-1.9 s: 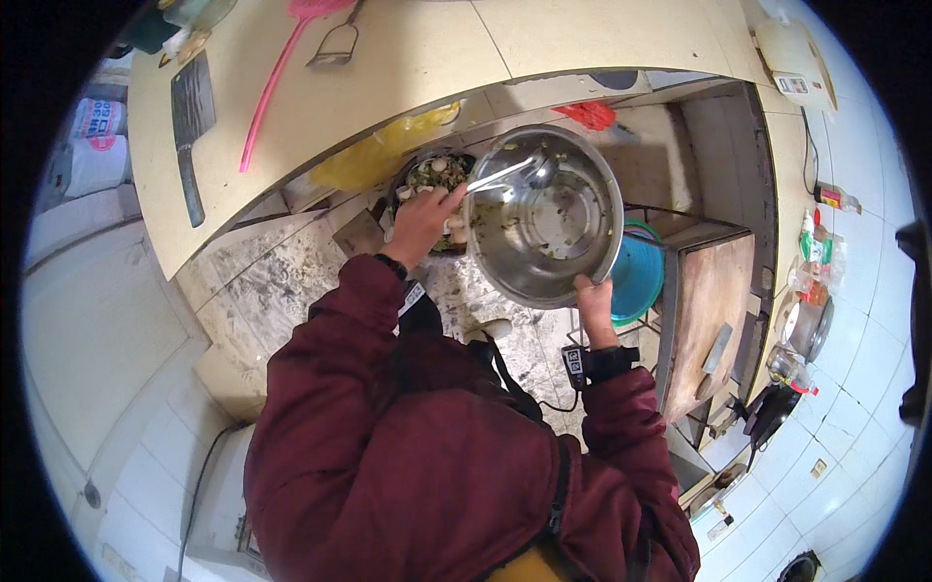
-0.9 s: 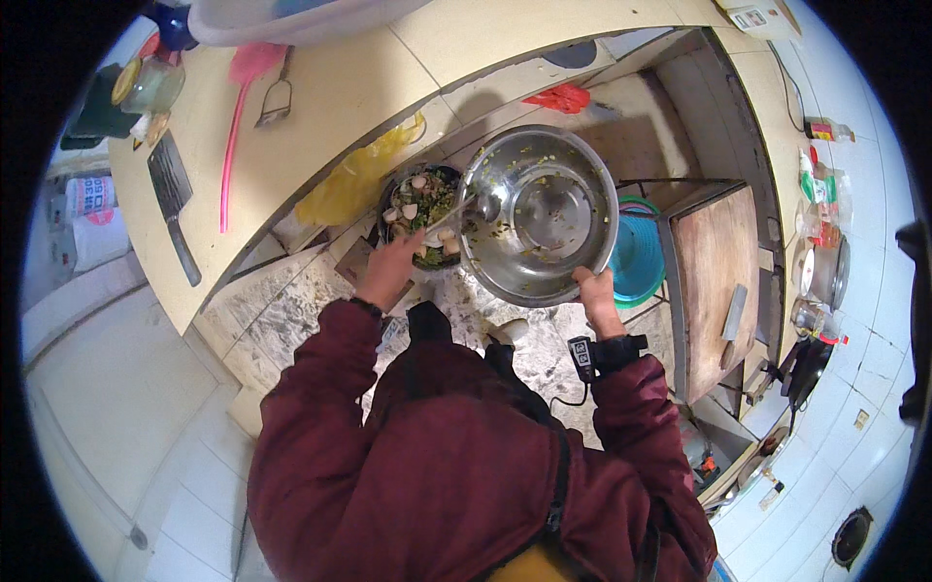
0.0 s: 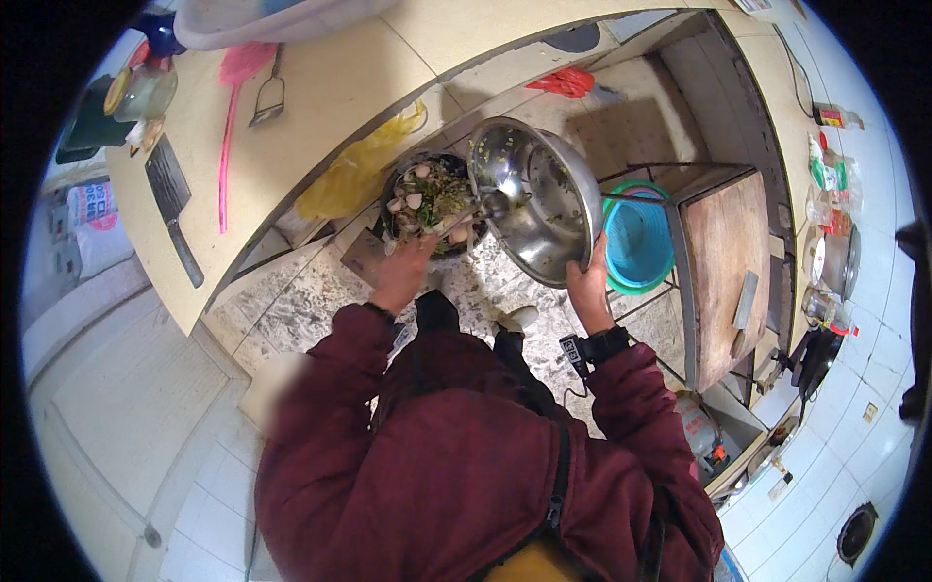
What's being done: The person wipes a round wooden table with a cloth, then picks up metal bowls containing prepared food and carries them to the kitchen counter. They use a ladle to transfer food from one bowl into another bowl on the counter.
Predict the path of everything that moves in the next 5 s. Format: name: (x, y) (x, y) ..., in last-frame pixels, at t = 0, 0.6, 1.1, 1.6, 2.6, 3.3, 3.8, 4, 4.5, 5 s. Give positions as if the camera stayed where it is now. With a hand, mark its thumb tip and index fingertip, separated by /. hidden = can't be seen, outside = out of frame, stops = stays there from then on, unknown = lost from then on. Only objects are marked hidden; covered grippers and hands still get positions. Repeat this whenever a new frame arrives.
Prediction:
steel basin with green scraps: (534, 201) (556, 208) (581, 228) (574, 241) (567, 230) (522, 213) (633, 265) (692, 341) (728, 465) (731, 485)
steel ladle: (463, 217) (464, 225) (489, 237) (570, 227) (552, 243) (436, 213) (528, 233) (618, 317) (697, 412) (712, 442)
steel ladle: (467, 220) (467, 229) (491, 240) (571, 228) (555, 246) (439, 216) (528, 235) (617, 319) (692, 419) (705, 447)
left hand: (421, 265)/(435, 232) (418, 269)/(431, 240) (451, 271)/(461, 249) (554, 271)/(547, 243) (487, 278)/(510, 258) (379, 259)/(402, 233) (467, 284)/(478, 258) (569, 339)/(576, 321) (715, 385)/(709, 368) (709, 409)/(710, 401)
right hand: (572, 265)/(603, 233) (580, 265)/(613, 238) (585, 277)/(583, 267) (567, 287)/(561, 286) (577, 284)/(577, 272) (559, 267)/(596, 230) (599, 300)/(608, 283) (632, 351)/(628, 339) (670, 442)/(670, 433) (683, 472)/(683, 468)

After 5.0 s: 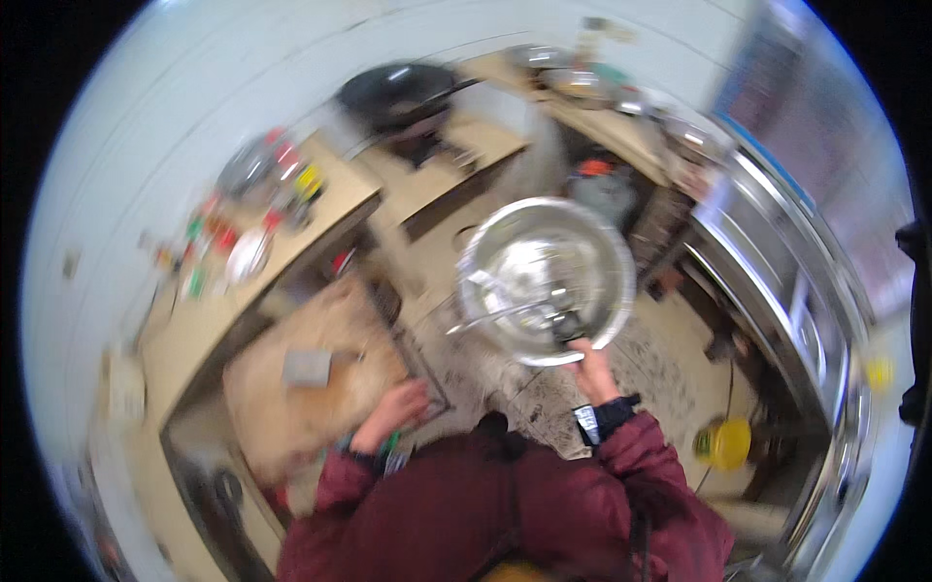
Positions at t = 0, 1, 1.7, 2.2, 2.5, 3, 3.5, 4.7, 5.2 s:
steel basin with green scraps: (546, 281) (249, 352) (339, 223) (459, 110) stops
steel ladle: (517, 307) (254, 365) hidden hidden hidden hidden hidden hidden hidden
steel ladle: (529, 314) (249, 351) hidden hidden hidden hidden hidden hidden hidden
steel bowl of yellow vegetable strips: (577, 86) (577, 86) (577, 86) (577, 86) (567, 79) (564, 97) (605, 107) (757, 235) (747, 210)
steel bowl of red chili tofu: (695, 137) (695, 137) (695, 137) (695, 137) (695, 137) (695, 137) (695, 137) (678, 138) (669, 123)
left hand: (426, 400)/(428, 385) (294, 413)/(284, 413) (291, 361)/(301, 358) (463, 198)/(460, 205) (506, 201)/(500, 208) (527, 185)/(521, 191) (535, 172)/(530, 177) (663, 147)/(663, 149) (628, 133)/(623, 137)
right hand: (576, 342)/(574, 337) (524, 207)/(521, 211) (647, 176)/(642, 180) (582, 105)/(574, 110) (568, 98)/(562, 100) (579, 120)/(573, 123) (629, 144)/(624, 145) (753, 268)/(751, 269) (761, 253)/(753, 252)

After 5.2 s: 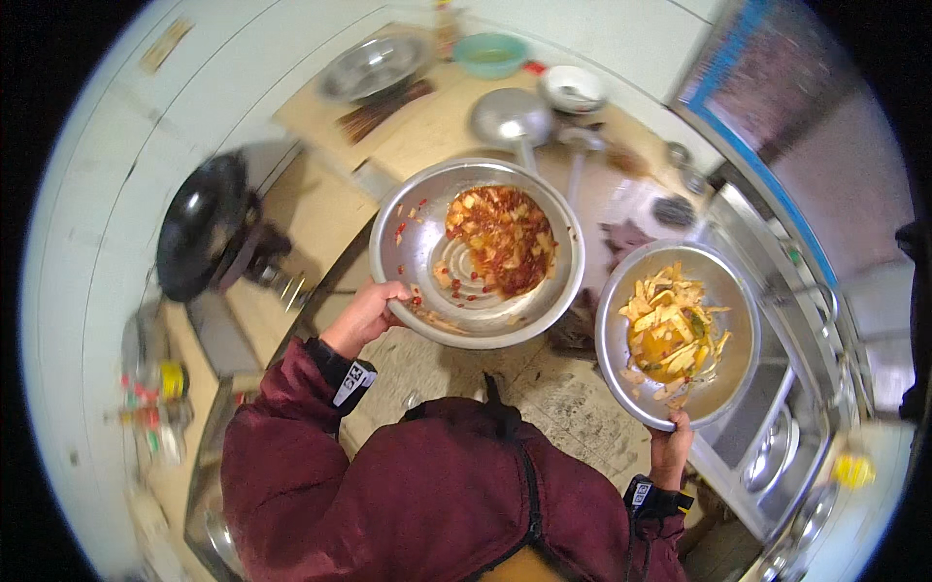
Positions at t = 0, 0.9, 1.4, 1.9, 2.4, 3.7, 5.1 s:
steel bowl of yellow vegetable strips: (677, 333) (706, 329) (733, 351) (713, 353) (635, 281) (714, 255) (723, 268)
steel bowl of red chili tofu: (478, 253) outside outside outside outside (609, 569) (588, 530)
left hand: (407, 292)/(416, 280) outside outside outside outside outside (586, 580)/(584, 552)
right hand: (674, 414)/(671, 399) (746, 359)/(737, 358) (781, 369)/(752, 348) (731, 375)/(723, 363) (677, 303)/(654, 295) (714, 285)/(705, 284) (633, 483)/(612, 476)

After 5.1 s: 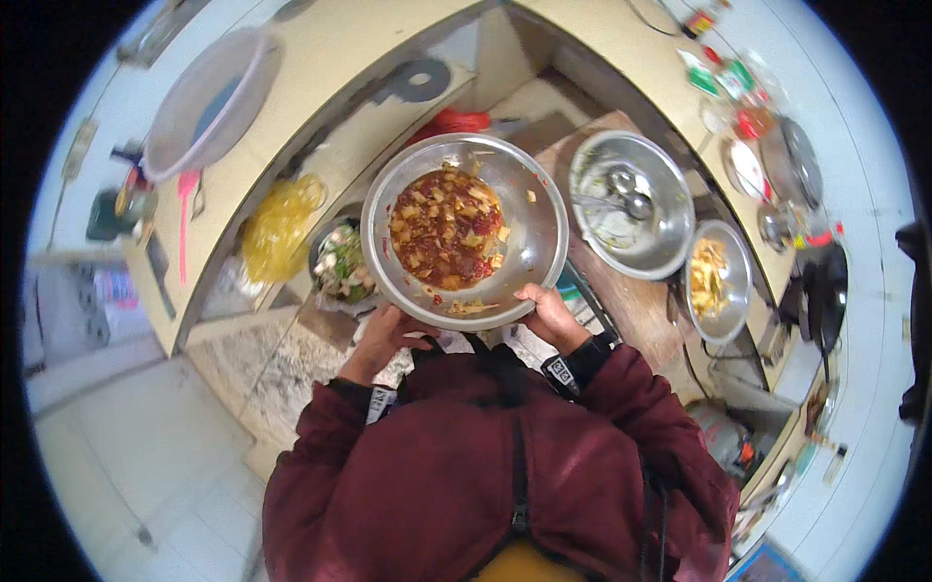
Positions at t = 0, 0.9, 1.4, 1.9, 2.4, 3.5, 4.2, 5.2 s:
steel ladle: (603, 191) (605, 192) (511, 163) (343, 241) (319, 247) (318, 264) (320, 261) (324, 259)
steel bowl of red chili tofu: (465, 231) (732, 354) (681, 291) (514, 218) (390, 223) (357, 224) stops
left hand: (396, 302)/(421, 298) (585, 226)/(579, 216) (468, 239)/(478, 206) (355, 300)/(345, 278) (328, 298)/(321, 282) (328, 302)/(323, 289) (332, 303)/(326, 290) (337, 303)/(332, 291)
right hand: (518, 292)/(508, 276) (715, 418)/(712, 409) (688, 369)/(686, 358) (573, 274)/(564, 264) (435, 245)/(436, 230) (390, 234)/(396, 233) (381, 229)/(386, 228) (380, 225)/(384, 224)

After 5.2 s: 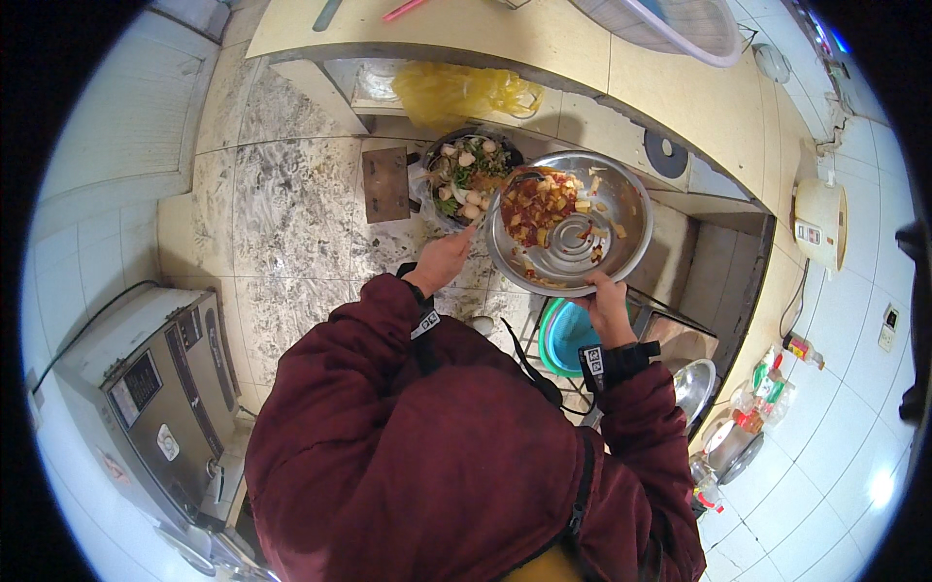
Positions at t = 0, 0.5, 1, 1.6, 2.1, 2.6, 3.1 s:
steel bowl of red chili tofu: (569, 223) (569, 220) (570, 216) (570, 209) (572, 207) stops
right hand: (590, 274)/(585, 267) (589, 270)/(587, 263) (589, 267)/(589, 255) (592, 260)/(591, 251) (594, 256)/(596, 248) (593, 255)/(605, 241) (594, 255)/(608, 238)

